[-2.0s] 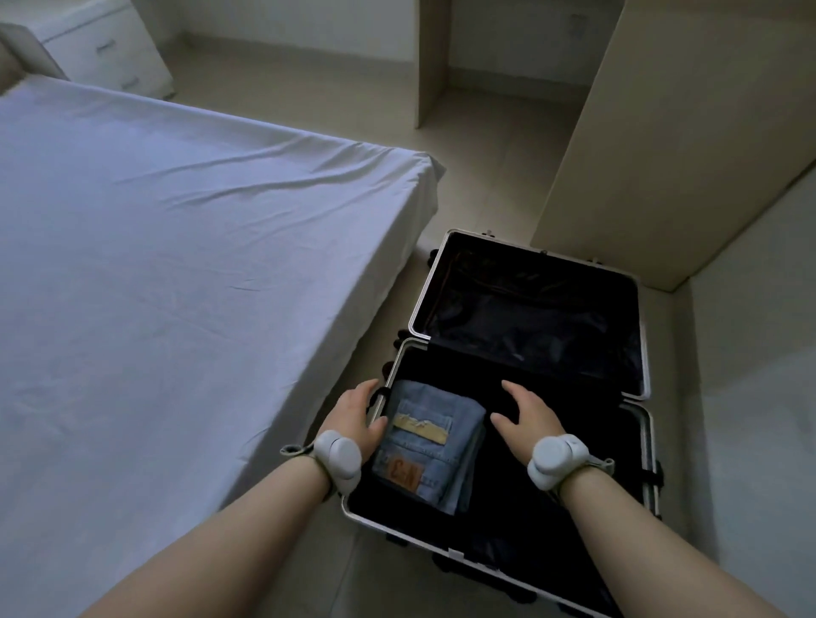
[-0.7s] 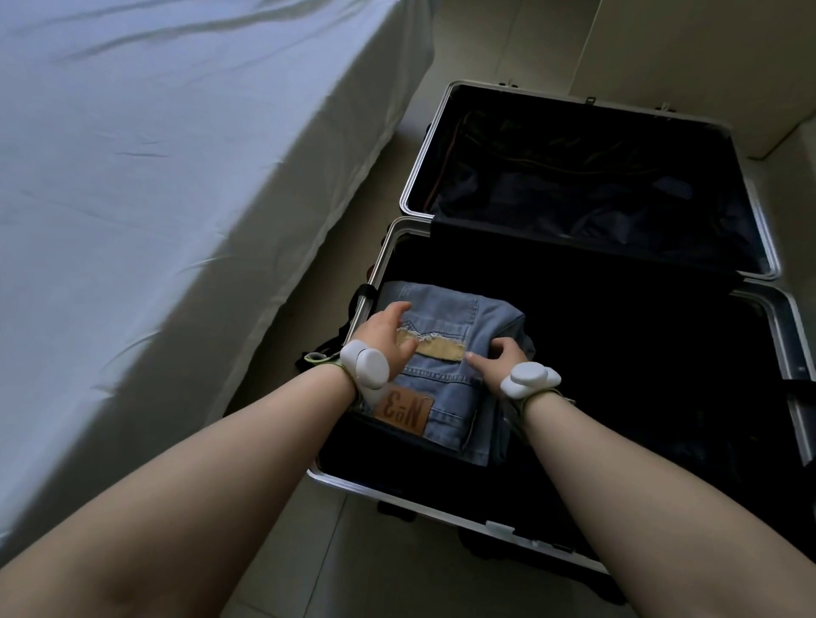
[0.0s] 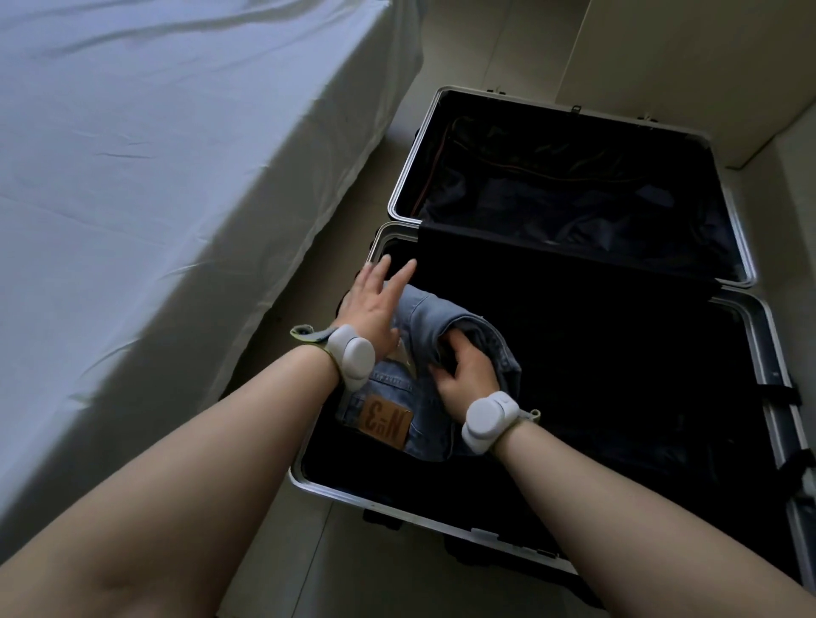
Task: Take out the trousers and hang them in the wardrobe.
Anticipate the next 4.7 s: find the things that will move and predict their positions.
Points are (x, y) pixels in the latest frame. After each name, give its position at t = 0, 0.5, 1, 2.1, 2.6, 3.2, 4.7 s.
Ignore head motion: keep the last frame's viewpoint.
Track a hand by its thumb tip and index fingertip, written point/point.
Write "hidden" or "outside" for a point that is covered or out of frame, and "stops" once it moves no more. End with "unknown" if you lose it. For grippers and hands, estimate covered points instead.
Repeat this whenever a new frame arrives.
blue jeans: (427, 370) (444, 359) (489, 289) hidden hidden hidden hidden
left hand: (393, 326)/(408, 259) (425, 325)/(429, 304) (456, 260)/(469, 223) unknown
right hand: (429, 359)/(426, 326) (455, 354)/(483, 310) (508, 281)/(525, 265) unknown

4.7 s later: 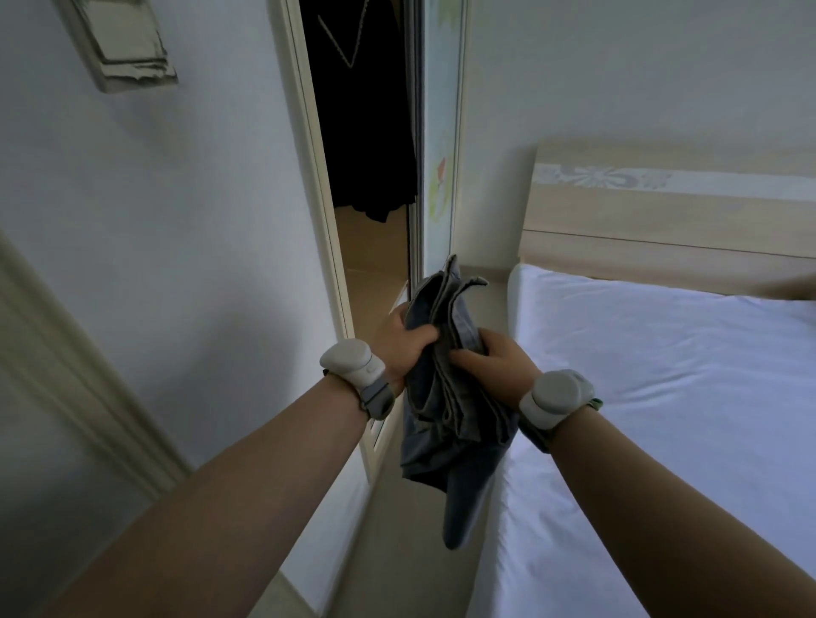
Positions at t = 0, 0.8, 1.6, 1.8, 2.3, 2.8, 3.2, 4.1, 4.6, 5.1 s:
blue jeans: (453, 395) (422, 278) (447, 216) (451, 200) (443, 180) (414, 154) (393, 143) (340, 115) (300, 102) (290, 87)
left hand: (448, 328)/(442, 314) (431, 196)/(437, 198) (448, 149)/(439, 142) (447, 150)/(447, 139) (422, 113)/(427, 115) (391, 113)/(375, 115) (352, 94)/(352, 90) (321, 48)/(318, 53) outside outside
right hand: (445, 352)/(451, 356) (435, 214)/(445, 232) (483, 174)/(482, 181) (464, 160)/(467, 155) (445, 131)/(447, 129) (418, 107)/(419, 104) (392, 107)/(387, 91) (327, 88)/(320, 79) (286, 58)/(284, 56) (272, 36)/(270, 31)

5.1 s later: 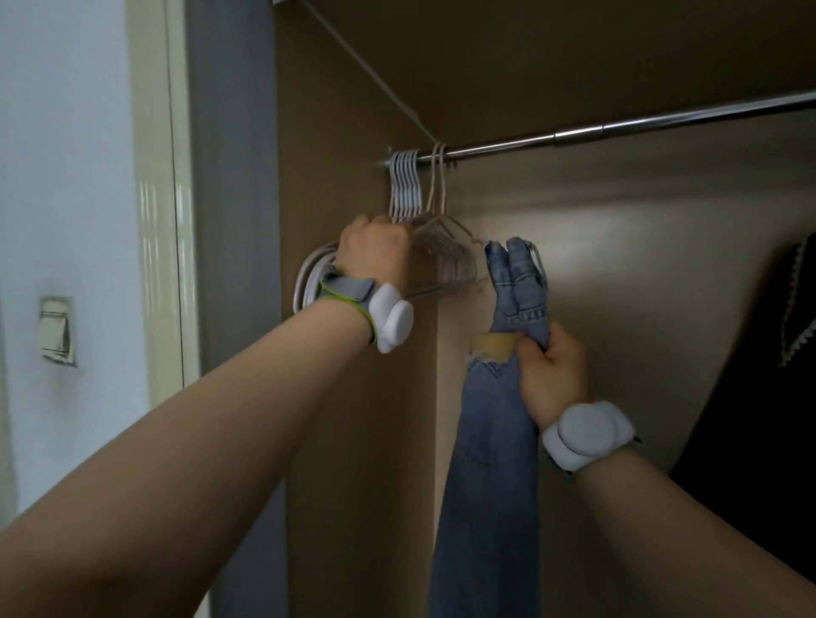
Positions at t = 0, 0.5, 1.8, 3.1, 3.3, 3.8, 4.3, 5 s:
blue jeans: (495, 420) (523, 418) (581, 596) outside outside outside outside outside
pale wire hanger: (440, 248) (462, 247) (602, 471) (565, 494) (575, 518) (585, 526) (587, 510) (621, 510)
left hand: (395, 235)/(392, 235) (398, 236)/(392, 243) (524, 502)/(528, 515) (468, 500)/(461, 497) (473, 538)/(463, 528) (474, 536)/(465, 532) (485, 610)/outside outside
right hand: (519, 334)/(509, 327) (550, 338)/(540, 330) (609, 456)/(613, 451) (612, 568)/(611, 585) (601, 530)/(594, 540) (609, 516)/(619, 513) (617, 491)/(620, 507) (658, 496)/(661, 518)

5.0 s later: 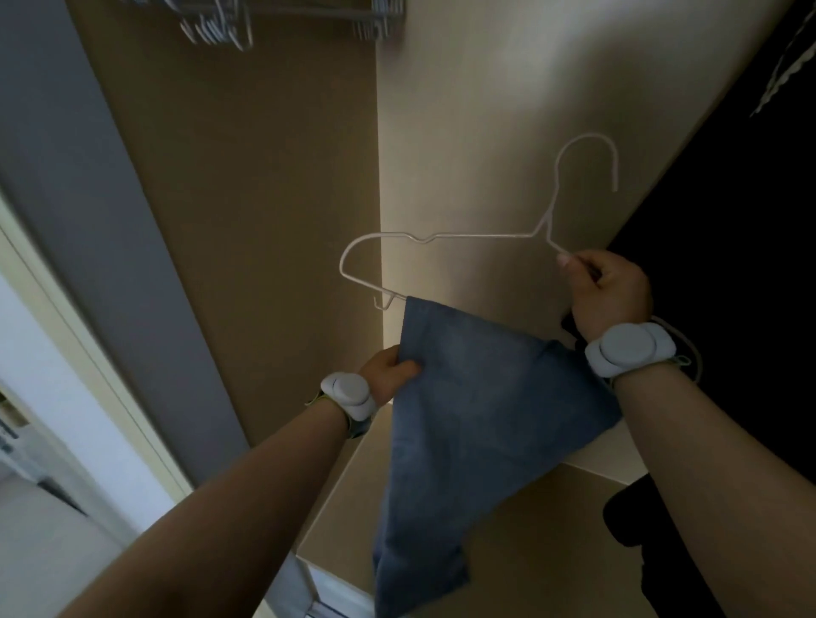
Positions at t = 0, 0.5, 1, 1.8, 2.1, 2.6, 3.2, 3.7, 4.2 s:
blue jeans: (478, 420) (453, 402) (441, 420) (429, 404) (422, 411) (430, 419) (429, 423) (433, 415) (418, 403)
pale wire hanger: (525, 268) (497, 295) (479, 282) (445, 247) (420, 242) (418, 270) (428, 266) (470, 262) (469, 275)
left hand: (430, 363)/(432, 358) (409, 294)/(415, 300) (422, 308)/(388, 255) (413, 219)/(404, 234) (383, 214)/(374, 234) (385, 245)/(376, 264) (402, 242)/(395, 258) (354, 313)/(340, 311) (372, 286)/(364, 307)
right hand: (564, 252)/(563, 275) (531, 284)/(534, 301) (509, 267)/(517, 293) (505, 378)/(503, 372) (484, 367)/(492, 355) (487, 315)/(472, 319) (527, 310)/(560, 288) (552, 265)/(553, 285) (562, 274)/(558, 291)

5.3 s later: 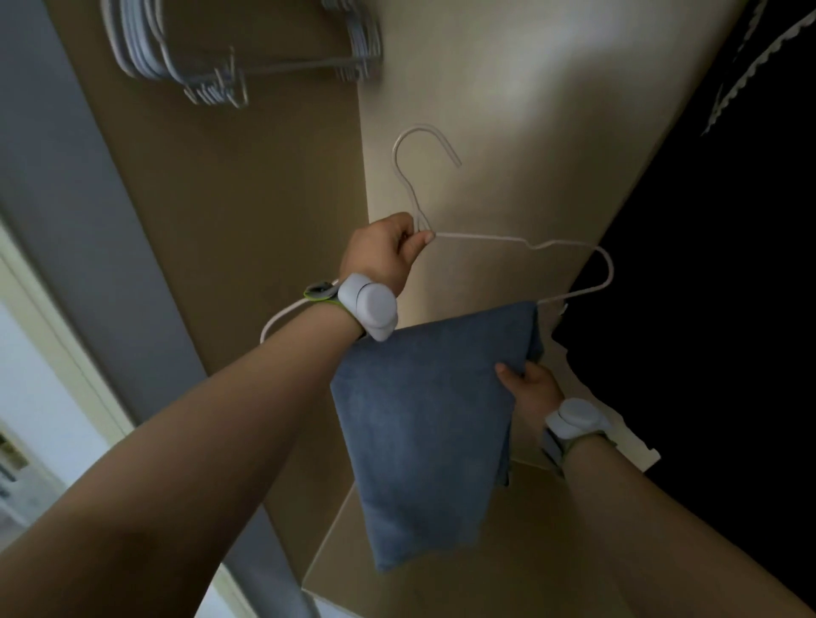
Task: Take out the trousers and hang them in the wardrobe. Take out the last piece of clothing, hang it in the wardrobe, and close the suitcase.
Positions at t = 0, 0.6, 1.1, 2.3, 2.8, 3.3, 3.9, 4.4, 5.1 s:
blue jeans: (431, 414) (438, 419) (499, 358) (705, 181) (710, 246) (747, 233) (747, 233) hidden hidden
pale wire hanger: (436, 265) (457, 262) (541, 197) outside outside outside hidden hidden hidden
left hand: (429, 231)/(406, 251) (439, 229)/(456, 233) (539, 128)/(548, 129) outside outside (565, 114)/(572, 82) (345, 432)/(351, 416) outside outside
right hand: (496, 363)/(492, 362) (508, 332)/(523, 310) (604, 203)/(547, 228) outside outside (616, 102)/(649, 16) (383, 425)/(391, 398) outside/(170, 590) outside

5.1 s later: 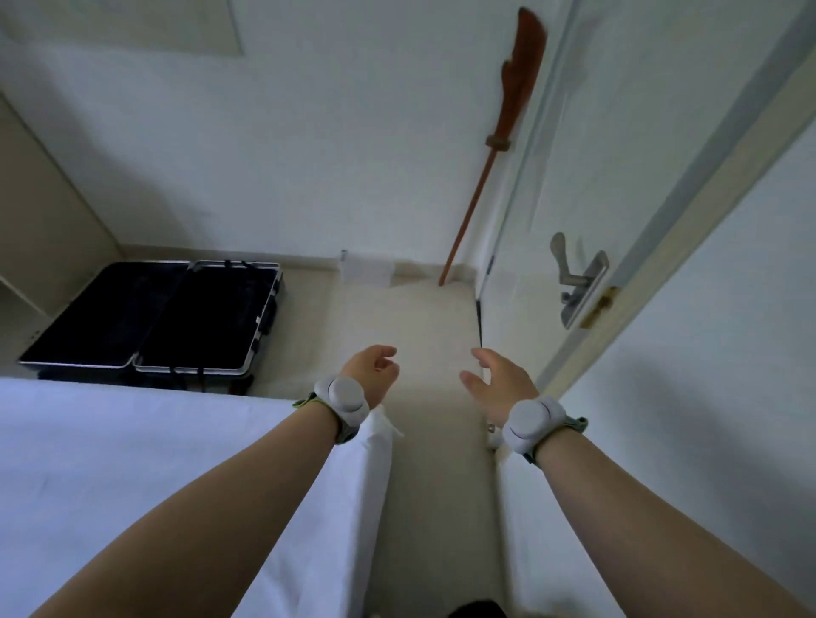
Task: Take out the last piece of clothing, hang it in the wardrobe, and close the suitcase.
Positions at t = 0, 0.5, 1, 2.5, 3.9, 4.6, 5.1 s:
black garment: hidden hidden hidden (231, 358) (231, 358) (196, 350) (177, 319)
left hand: (394, 367)/(393, 353) (379, 247)/(373, 241) (339, 208)/(329, 205) (177, 231)/(160, 239) (213, 355)/(198, 362) (197, 353)/(187, 351) (178, 312)/(155, 315)
right hand: (463, 373)/(474, 350) (434, 236)/(439, 224) (390, 187)/(390, 178) (188, 200)/(179, 203) (210, 337)/(213, 335) (193, 327)/(193, 330) (179, 305)/(178, 300)

